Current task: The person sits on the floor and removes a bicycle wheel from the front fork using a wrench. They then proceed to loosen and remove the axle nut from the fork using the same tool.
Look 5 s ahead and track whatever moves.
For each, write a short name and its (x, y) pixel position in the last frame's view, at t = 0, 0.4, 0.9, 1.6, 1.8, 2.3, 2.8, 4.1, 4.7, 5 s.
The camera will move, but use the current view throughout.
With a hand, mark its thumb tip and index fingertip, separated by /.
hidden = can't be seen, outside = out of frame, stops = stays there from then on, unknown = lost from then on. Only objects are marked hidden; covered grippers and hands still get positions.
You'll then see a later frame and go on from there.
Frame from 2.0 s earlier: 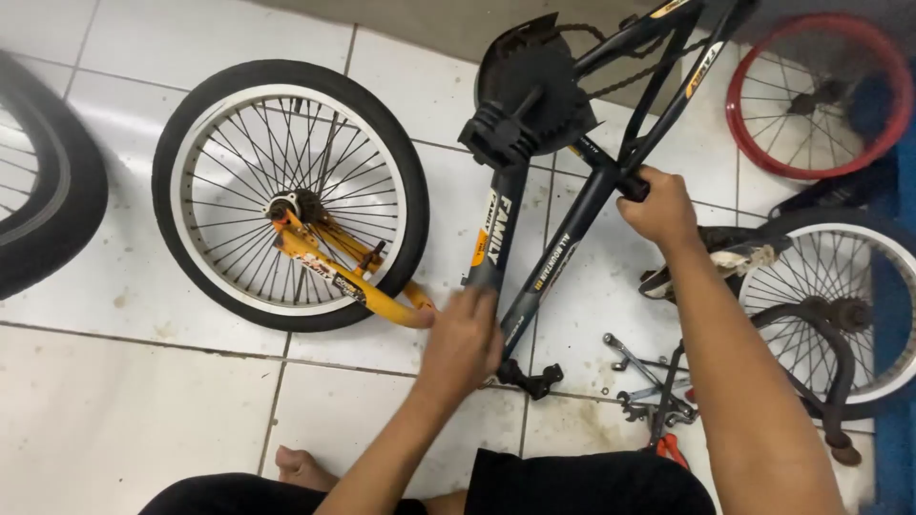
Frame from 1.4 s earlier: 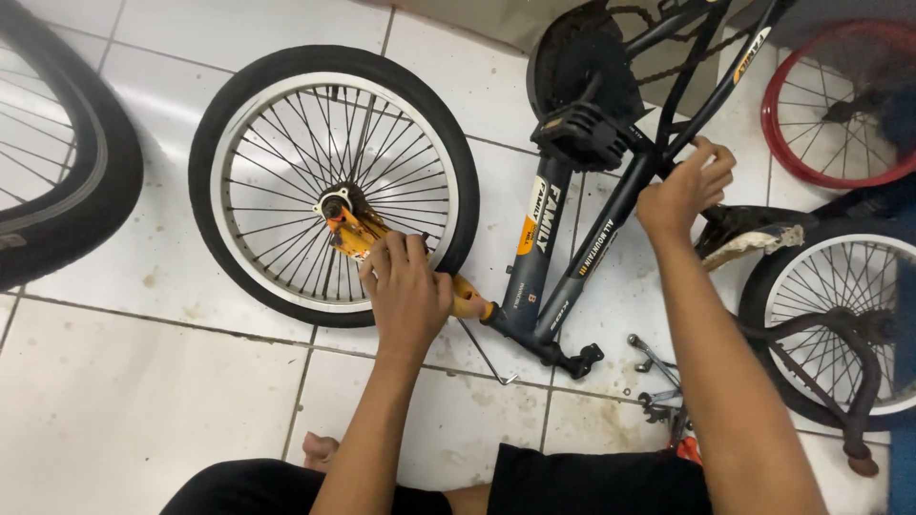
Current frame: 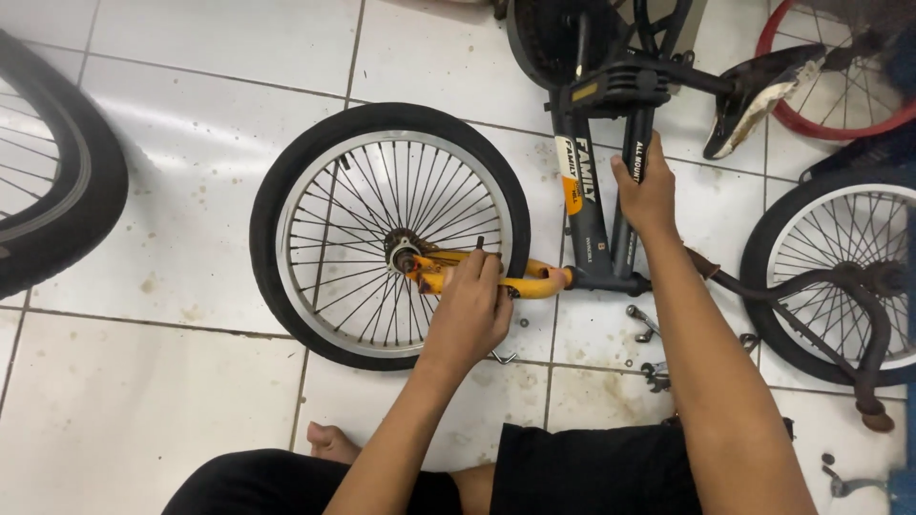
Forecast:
small bicycle with grey frame, yellow fork and front wheel: (521, 286) (497, 282) stops
long dark ring wrench: (690, 352) (690, 352) (690, 352) (690, 352) (690, 352) (690, 352) (690, 352) (681, 323) (596, 336) (502, 302)
silver ring wrench: (495, 355) (495, 355) (495, 355) (493, 303) (501, 328) (622, 322) (631, 334) (611, 344) stops
left hand: (502, 290)/(502, 274) (426, 274)/(405, 223) (420, 308)/(395, 235) (513, 353)/(513, 335) (518, 347)/(525, 330) (582, 359)/(590, 340) (626, 336)/(594, 305) (590, 324)/(542, 319) (439, 345)/(432, 310) (419, 298)/(388, 330)
right hand: (618, 157)/(643, 130) (475, 292)/(485, 251) (462, 308)/(476, 246) (477, 334)/(478, 330) (528, 334)/(524, 339) (624, 329)/(620, 315) (628, 341)/(621, 334) (666, 320)/(645, 304) (574, 329)/(564, 316) (494, 294)/(486, 283)

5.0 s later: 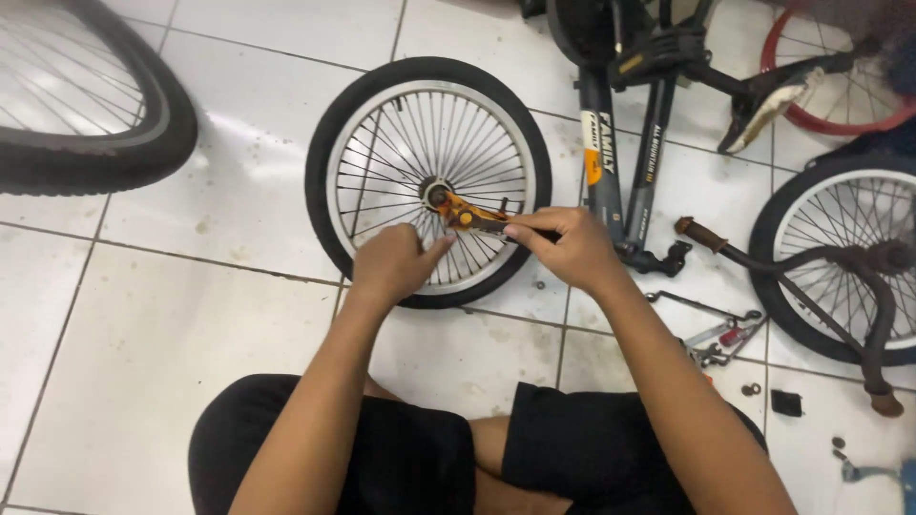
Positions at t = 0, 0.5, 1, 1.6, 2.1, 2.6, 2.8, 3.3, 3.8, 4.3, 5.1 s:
long dark ring wrench: (518, 229) (505, 167) (502, 159) (516, 154) (515, 160) (506, 153) (517, 158) (499, 157) (349, 165) (400, 246) (471, 235)
left hand: (445, 239)/(416, 270) (462, 223)/(457, 256) (453, 214)/(406, 186) (463, 216)/(448, 189) (464, 219)/(445, 195) (458, 223)/(444, 201) (479, 210)/(457, 202) (550, 128)/(526, 162) (311, 130)/(333, 145) (422, 230)/(394, 213) (466, 220)/(475, 251)
right hand: (511, 230)/(505, 222) (480, 181)/(482, 182) (485, 175)/(491, 172) (562, 97)/(590, 86) (584, 102)/(573, 105) (491, 227)/(498, 200) (460, 246)/(478, 230) (451, 244)/(490, 239) (452, 246)/(492, 238) (455, 239)/(495, 233) (503, 269)/(499, 236)

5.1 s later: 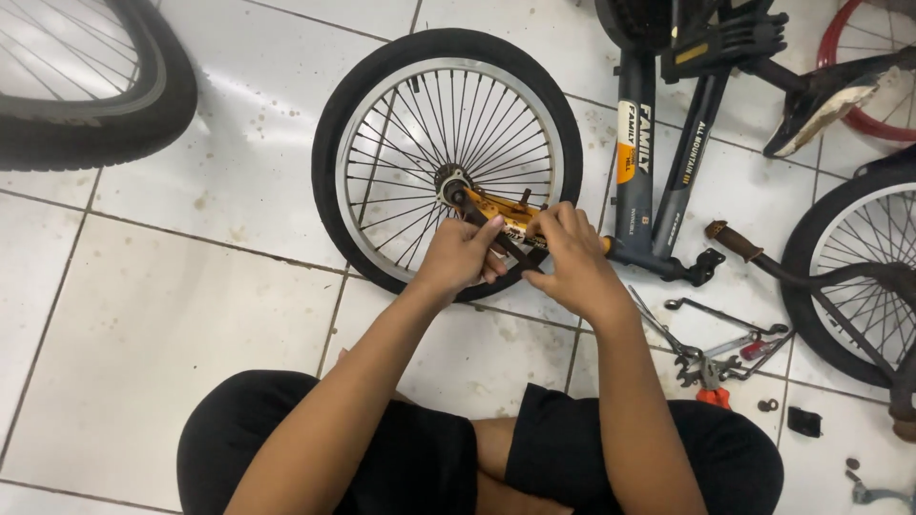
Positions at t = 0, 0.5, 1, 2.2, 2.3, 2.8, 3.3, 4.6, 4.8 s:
long dark ring wrench: (501, 239) (520, 219) (536, 191) (493, 261) (494, 251) (510, 243) (538, 214) stops
left hand: (497, 222)/(503, 255) (497, 195)/(487, 189) (509, 196)/(506, 191) (487, 224)/(452, 261) (495, 224)/(467, 259) (502, 220)/(471, 229) (485, 206)/(468, 170) (451, 194)/(473, 186) (457, 199)/(467, 188)
right hand: (531, 276)/(531, 241) (540, 256)/(530, 219) (542, 228)/(556, 182) (485, 246)/(508, 264) (473, 280)/(504, 308) (512, 263)/(530, 272) (534, 218)/(562, 230) (523, 206)/(522, 214) (522, 208)/(521, 214)

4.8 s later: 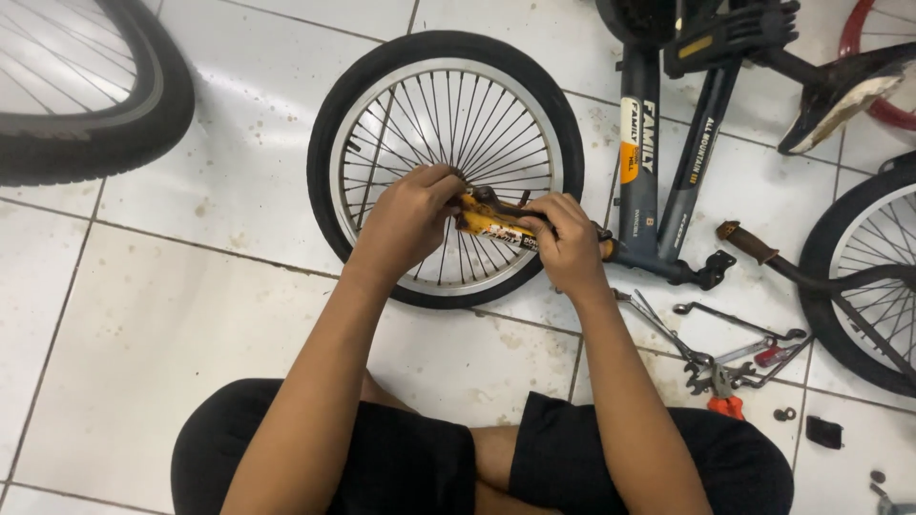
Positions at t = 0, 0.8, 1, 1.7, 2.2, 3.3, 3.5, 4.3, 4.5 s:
left hand: (454, 205)/(464, 193) (447, 205)/(462, 194) (448, 207)/(462, 183) (449, 215)/(461, 186) (451, 214)/(461, 184) (448, 213)/(471, 193) (449, 214)/(464, 183) (451, 213)/(468, 172) (450, 212)/(469, 194)

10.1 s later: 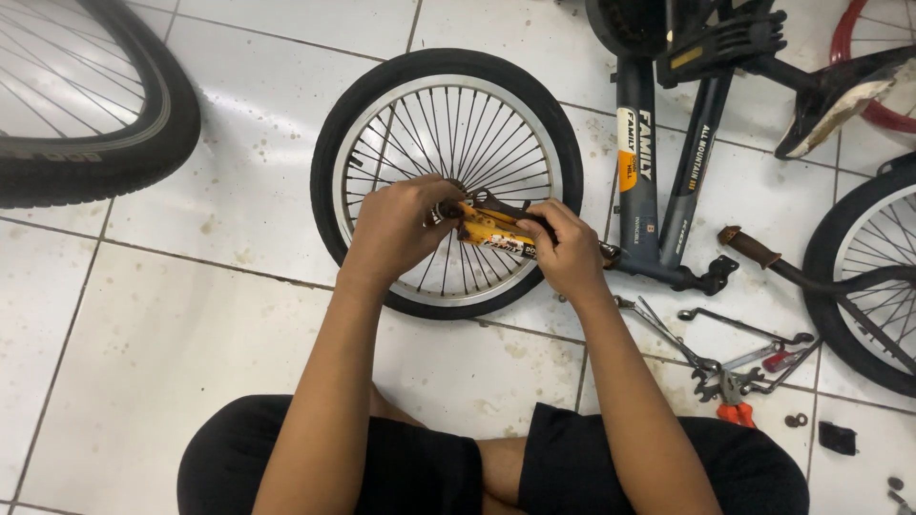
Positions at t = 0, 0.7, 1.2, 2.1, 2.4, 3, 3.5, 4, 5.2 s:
left hand: (449, 223)/(462, 198) (449, 231)/(467, 169) (452, 226)/(463, 176) (453, 235)/(468, 196) (433, 225)/(455, 191) (449, 231)/(472, 178) (450, 230)/(473, 179) (449, 231)/(470, 182) (440, 232)/(465, 194)

